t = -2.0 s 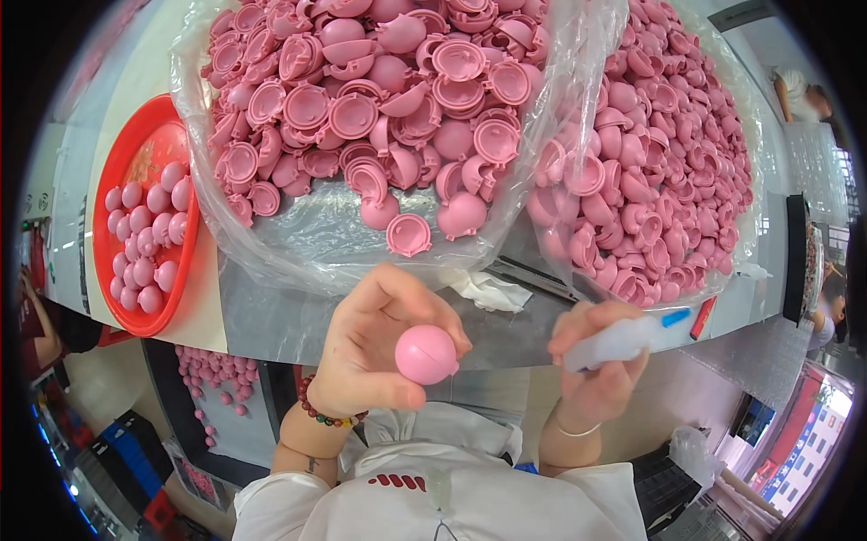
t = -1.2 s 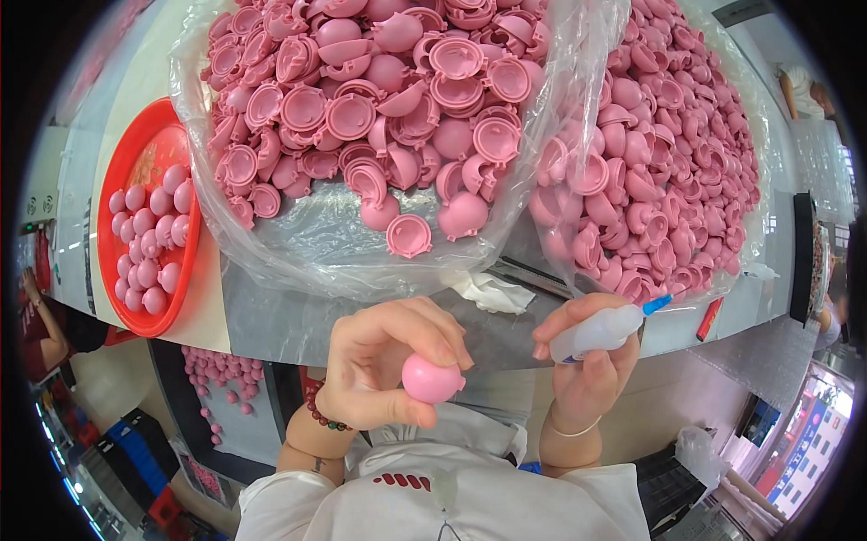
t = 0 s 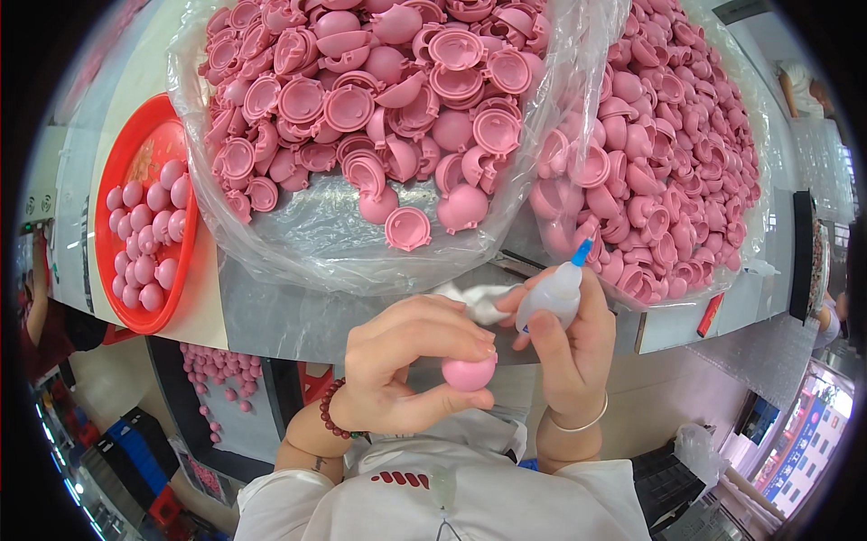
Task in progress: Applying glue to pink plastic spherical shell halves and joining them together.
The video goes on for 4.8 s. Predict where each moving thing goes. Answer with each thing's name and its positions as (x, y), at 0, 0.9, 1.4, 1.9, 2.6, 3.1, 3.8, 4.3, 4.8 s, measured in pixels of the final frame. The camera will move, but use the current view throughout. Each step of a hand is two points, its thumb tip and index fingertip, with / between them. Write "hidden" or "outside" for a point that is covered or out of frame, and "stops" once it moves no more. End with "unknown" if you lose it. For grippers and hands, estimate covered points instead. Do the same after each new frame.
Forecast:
pink plastic ball: (469, 369) (475, 366) (479, 364) (271, 349) (152, 254) stops
glue bottle with blue nozzle: (551, 298) (548, 342) (587, 305) (562, 308) (564, 313) (569, 353) (601, 336) (613, 358) (600, 360)
crumpled white tissue: (477, 300) (483, 389) (508, 310) (478, 300) (486, 298) stops
pink shell half with stepped rim: (408, 229) (408, 229) (408, 229) (408, 229) (405, 221) (500, 346) (468, 339) (487, 319) (488, 320)
left hand: (490, 408)/(476, 352) (490, 355)/(491, 333) (497, 386)/(480, 347) (269, 361)/(267, 332) (423, 268)/(417, 236) (476, 352)/(487, 359) (485, 391)/(476, 307) (484, 359)/(469, 276) (470, 356)/(476, 284)
right hand: (543, 314)/(540, 281) (513, 370)/(524, 323) (584, 312)/(575, 283) (548, 322)/(541, 281) (554, 325)/(547, 288) (583, 374)/(540, 333) (617, 367)/(591, 299) (637, 417)/(571, 317) (602, 401)/(560, 316)

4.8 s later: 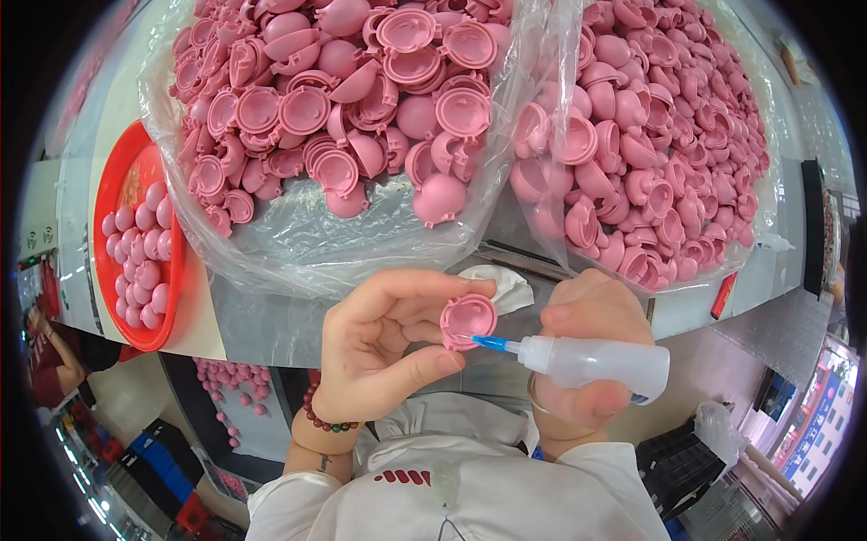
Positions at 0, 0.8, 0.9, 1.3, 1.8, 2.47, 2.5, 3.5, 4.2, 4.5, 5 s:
glue bottle with blue nozzle: (593, 364) (603, 359) (613, 359) (609, 353) (612, 358) (611, 386) (611, 389) (628, 389) (760, 271) stops
pink shell half with stepped rim: (469, 321) (470, 328) (471, 328) (469, 329) (452, 329) hidden hidden (453, 327) (451, 338) (447, 341) (437, 349)
left hand: (456, 358)/(456, 282) (468, 378)/(453, 285) (470, 379)/(454, 287) (468, 382)/(453, 288) (453, 376)/(429, 300) unknown
right hand: (593, 413)/(548, 313) (619, 422)/(555, 319) (630, 425)/(562, 317) (631, 412)/(567, 302) (634, 417)/(570, 311) (630, 457)/(589, 348) (628, 458)/(584, 358) (662, 450)/(629, 349) (757, 267)/(773, 267) (757, 307)/(777, 310) (626, 276)/(649, 253)

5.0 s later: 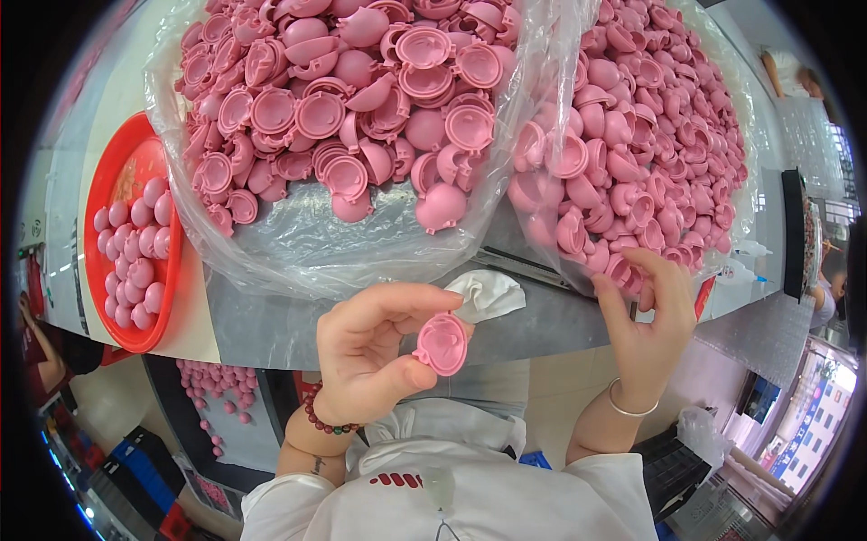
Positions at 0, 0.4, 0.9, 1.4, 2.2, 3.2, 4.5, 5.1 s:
pink shell half with stepped rim: (443, 344) (451, 322) (445, 333) (421, 330) (444, 344) (421, 338) (474, 361) (451, 367)
pink domed shell half: (623, 272) (623, 272) (664, 278) (521, 342) (535, 326) (535, 336) (485, 367) (462, 371)
left hand: (434, 387)/(439, 294) (447, 367)/(437, 280) (429, 371)/(433, 294) (383, 357)/(426, 272) (439, 390)/(432, 289) (397, 371)/(413, 282) (471, 406)/(475, 331) (471, 426)/(470, 341)
right hand: (609, 280)/(631, 258) (619, 274)/(636, 261) (667, 281)/(679, 268) (537, 339)/(529, 340) (535, 342)/(549, 316) (534, 355)/(549, 314) (469, 391)/(498, 353) (586, 382)/(611, 366)

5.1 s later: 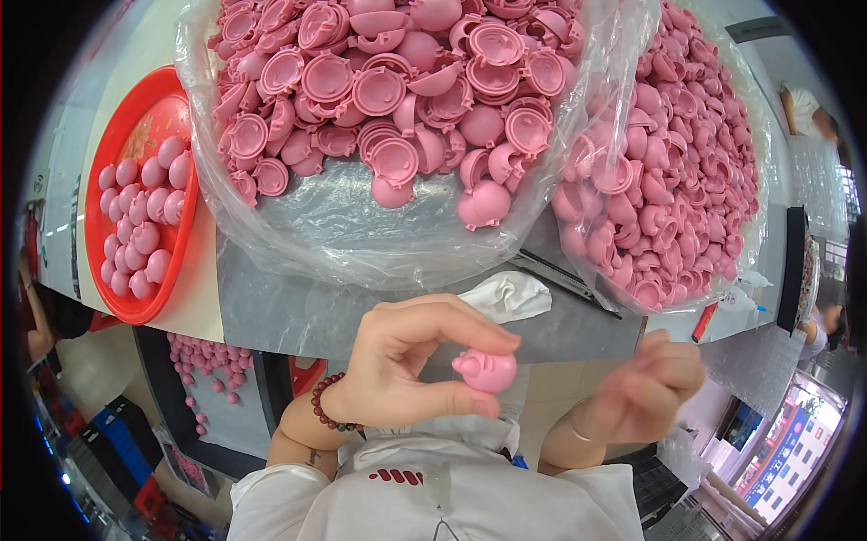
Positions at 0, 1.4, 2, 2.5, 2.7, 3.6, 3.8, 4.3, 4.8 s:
glue bottle with blue nozzle: (737, 302) (627, 348) (546, 309) (613, 353) (617, 356) (662, 365) (611, 332) (591, 333) (597, 336)
crumpled white tissue: (509, 296) (509, 296) (494, 303) (520, 387) (529, 393) (569, 386) (548, 330) (515, 314) (515, 314)
pink shell half with stepped rim: (481, 365) (471, 359) (468, 365) (486, 366) (493, 368) (502, 360) (483, 363) (132, 232) (145, 239)
pink domed shell half: (492, 371) (473, 365) (469, 370) (488, 370) (495, 372) (504, 365) (485, 369) (133, 237) (146, 240)
left hand: (496, 425)/(502, 342) (464, 409)/(459, 297) (473, 425)/(448, 339) (484, 418)/(479, 341) (493, 411)/(497, 348) (503, 390)/(500, 353) (490, 402)/(474, 347) (148, 232)/(122, 216) (280, 208)/(266, 183)
right hand: (605, 388)/(629, 376) (637, 374)/(605, 322) (525, 316)/(535, 291) (612, 383)/(567, 329) (634, 391)/(576, 340) (691, 398)/(634, 350) (633, 352)/(598, 316) (591, 349)/(564, 312) (592, 357)/(567, 315)

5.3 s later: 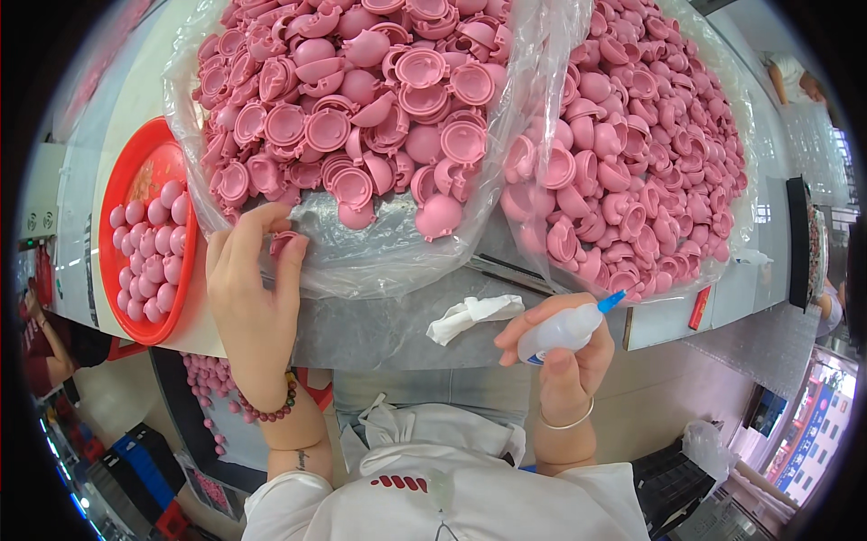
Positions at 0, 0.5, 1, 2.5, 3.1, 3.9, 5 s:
glue bottle with blue nozzle: (562, 331) (576, 354) (581, 430) (563, 417) (571, 416) (555, 434) (733, 284)
pink shell half with stepped rim: (283, 246) (416, 366) (460, 361) (467, 371) (460, 370) (456, 364) (433, 368)
left hand: (294, 240)/(282, 231) (415, 382)/(417, 338) (460, 405)/(452, 332) (467, 414)/(460, 347) (465, 415)/(451, 348) (466, 414)/(447, 343) (412, 407)/(428, 325)
right hand: (565, 354)/(538, 311) (578, 378)/(582, 308) (588, 500)/(574, 395) (555, 498)/(549, 379) (580, 489)/(567, 374) (538, 497)/(542, 399) (729, 283)/(751, 284)

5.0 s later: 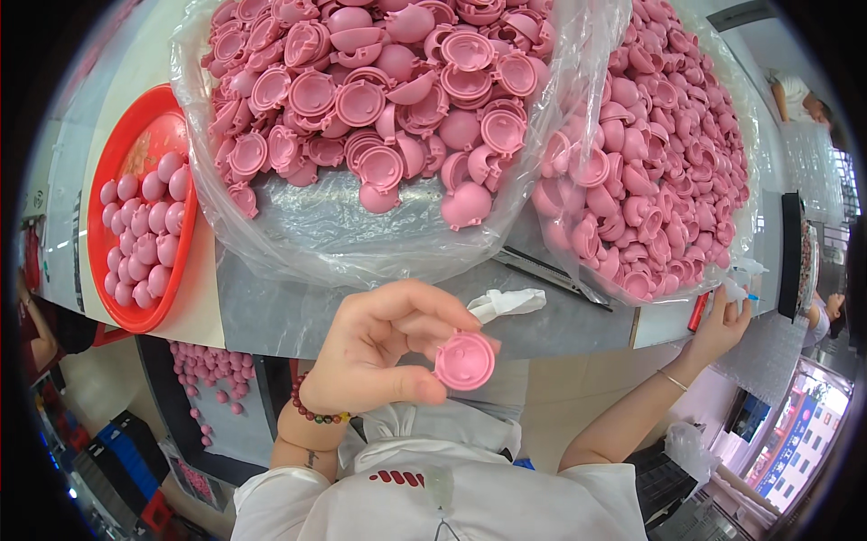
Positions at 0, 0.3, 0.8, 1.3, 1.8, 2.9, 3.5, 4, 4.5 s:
pink shell half with stepped rim: (465, 361) (479, 351) (471, 356) (435, 329) (462, 343) (459, 332) (485, 351) stops
pink domed shell half: hidden hidden hidden hidden hidden (550, 326) (519, 361) (491, 358) (493, 361)
left hand: (444, 403)/(454, 317) (467, 391)/(474, 312) (460, 402)/(454, 316) (414, 381)/(421, 283) (452, 390)/(446, 298) (460, 378)/(442, 286) (482, 405)/(467, 319) (488, 393)/(479, 327) (486, 396)/(477, 330)
right hand: (727, 288)/(746, 291) (733, 314)/(750, 310) (635, 256)/(644, 236) (650, 234)/(671, 203) (599, 281)/(591, 273) (555, 341)/(544, 333) (522, 361)/(540, 341) (503, 355)/(508, 345) (502, 356)/(512, 344)

